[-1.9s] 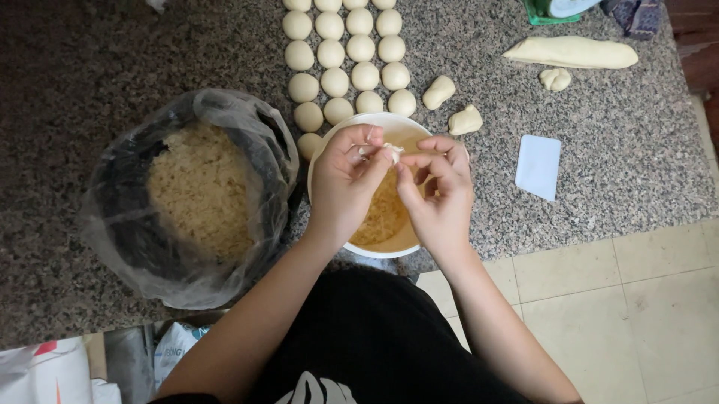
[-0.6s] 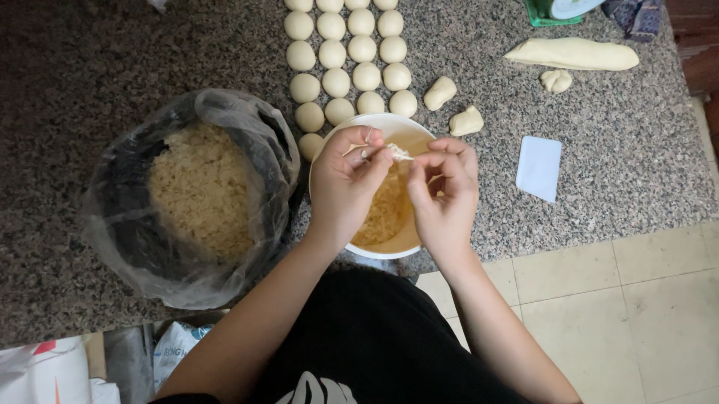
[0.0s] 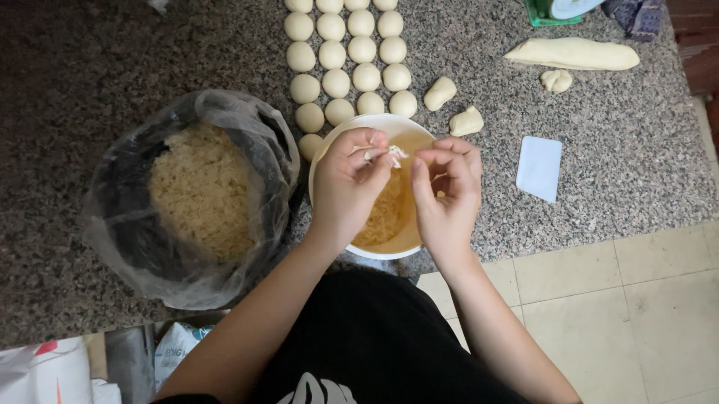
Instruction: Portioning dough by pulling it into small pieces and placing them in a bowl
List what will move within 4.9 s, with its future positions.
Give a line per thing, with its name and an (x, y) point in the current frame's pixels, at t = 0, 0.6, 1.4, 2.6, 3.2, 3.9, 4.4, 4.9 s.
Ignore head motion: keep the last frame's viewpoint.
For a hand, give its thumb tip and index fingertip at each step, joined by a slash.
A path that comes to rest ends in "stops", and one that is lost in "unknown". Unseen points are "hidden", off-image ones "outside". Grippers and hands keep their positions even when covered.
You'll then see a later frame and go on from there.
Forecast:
left hand: (390, 157)/(381, 137) (391, 162)/(382, 136) (391, 164)/(381, 131) (393, 164)/(378, 133) (396, 162)/(384, 137) (389, 160)/(390, 160) (393, 166)/(390, 163) (389, 154)/(389, 153)
right hand: (421, 160)/(422, 154) (409, 166)/(413, 159) (405, 167)/(407, 162) (412, 167)/(410, 160) (415, 162)/(414, 161) (417, 159)/(417, 160) (405, 162)/(406, 162) (415, 162)/(422, 144)

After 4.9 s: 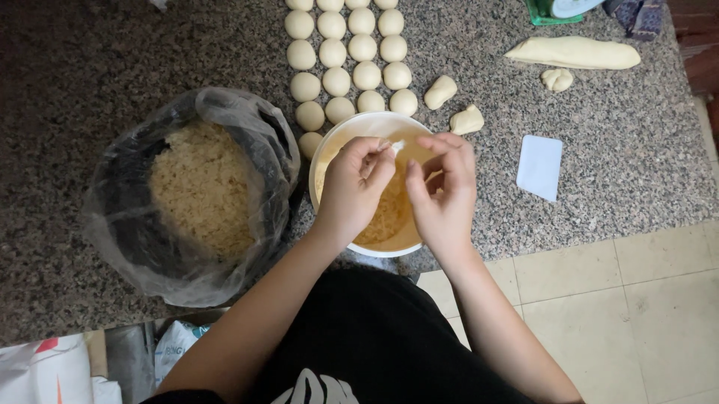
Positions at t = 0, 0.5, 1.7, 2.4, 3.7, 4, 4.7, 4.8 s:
left hand: (389, 152)/(390, 151) (393, 151)/(393, 151) (357, 133)/(375, 109) (319, 184)/(321, 147) (222, 213)/(213, 208) (211, 201)/(206, 196) (195, 180)/(209, 175) (204, 186)/(206, 183)
right hand: (416, 160)/(423, 142) (427, 157)/(431, 147) (413, 158)/(413, 156) (410, 166)/(406, 155) (405, 167)/(399, 165) stops

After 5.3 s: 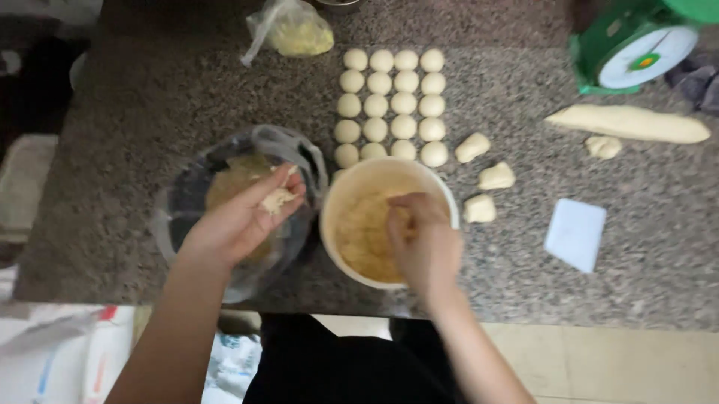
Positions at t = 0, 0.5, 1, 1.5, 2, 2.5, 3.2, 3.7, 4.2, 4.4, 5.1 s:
clump of pale shredded dough: (276, 200) (371, 169) (380, 190) (397, 185) (406, 188) (407, 172) (417, 176) (414, 177) (411, 174) (409, 171) (411, 168)
left hand: (285, 170)/(296, 170) (392, 162)/(388, 163) (399, 175)/(399, 172) (402, 160)/(408, 160) (415, 167)/(419, 157) (424, 170)/(429, 159) (434, 176)/(440, 162) (437, 177)/(438, 175) (436, 174)/(439, 170) stops
right hand: (393, 213)/(392, 206) (397, 167)/(400, 171) (406, 170)/(402, 165) (438, 183)/(424, 171) (432, 179)/(430, 176) (463, 183)/(462, 181) (448, 179)/(447, 176) (454, 178)/(452, 178) (461, 179)/(461, 180) (465, 179)/(463, 179) (442, 178)/(446, 172)

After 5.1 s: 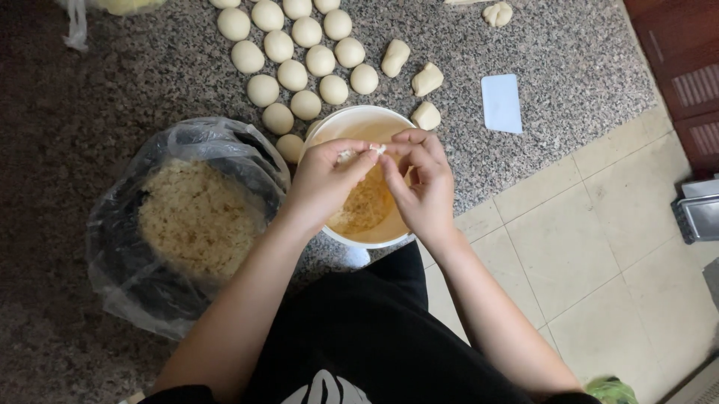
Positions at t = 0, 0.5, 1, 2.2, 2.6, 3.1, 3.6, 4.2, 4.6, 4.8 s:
left hand: (376, 152)/(374, 147) (374, 154)/(377, 138) (377, 159)/(378, 142) (372, 162)/(369, 135) (369, 156)/(366, 130) (372, 157)/(365, 130) (362, 151)/(349, 126) (372, 159)/(359, 129) (363, 153)/(348, 124) (363, 152)/(348, 122)
right hand: (381, 156)/(383, 148) (403, 153)/(409, 146) (385, 159)/(385, 156) (394, 154)/(393, 156) (392, 152)/(390, 155) (381, 159)/(381, 157) (399, 146)/(393, 149) (382, 157)/(381, 156) (411, 144)/(406, 142) (395, 149)/(395, 134)

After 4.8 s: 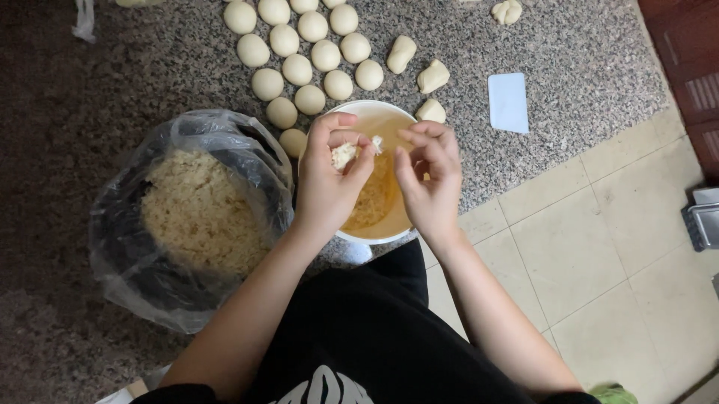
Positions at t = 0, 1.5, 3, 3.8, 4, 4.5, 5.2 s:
clump of pale shredded dough: (344, 156) (364, 165) (355, 169) (351, 166) stops
left hand: (368, 149)/(353, 120) (359, 135)/(369, 123) (386, 165)/(383, 161) (382, 163)/(378, 161) stops
right hand: (399, 147)/(400, 133) (387, 157)/(385, 156) (404, 154)/(400, 163) (409, 146)/(398, 153) (393, 155)/(390, 155) (391, 159)/(390, 159) (409, 147)/(406, 148)

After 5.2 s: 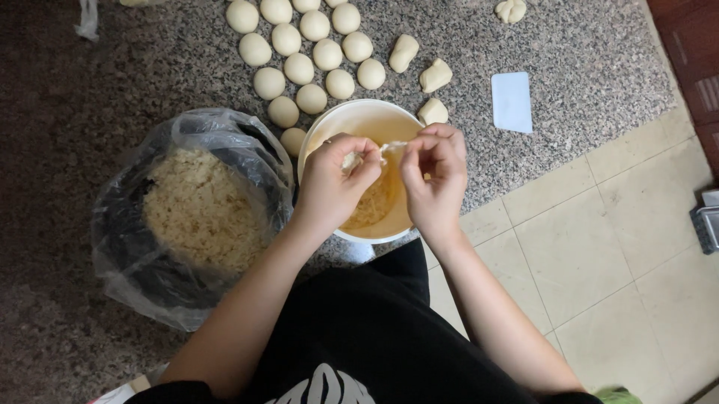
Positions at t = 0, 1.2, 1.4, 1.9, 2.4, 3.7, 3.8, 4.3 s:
clump of pale shredded dough: (351, 160) (352, 161) (349, 159) (350, 163) (342, 159) (352, 157) (357, 160) (368, 154)
left hand: (380, 159)/(379, 158) (381, 157)/(379, 155) (378, 155)/(377, 152) (383, 156)/(380, 152) (367, 149)/(369, 143) (332, 126)/(352, 103) (337, 128)/(351, 104) (368, 155)/(369, 114)
right hand: (411, 146)/(408, 147) (403, 149)/(401, 150) (414, 144)/(411, 141) (391, 155)/(391, 152) (437, 143)/(434, 143) (396, 157)/(405, 133) (388, 159)/(390, 137) (397, 152)/(396, 153)

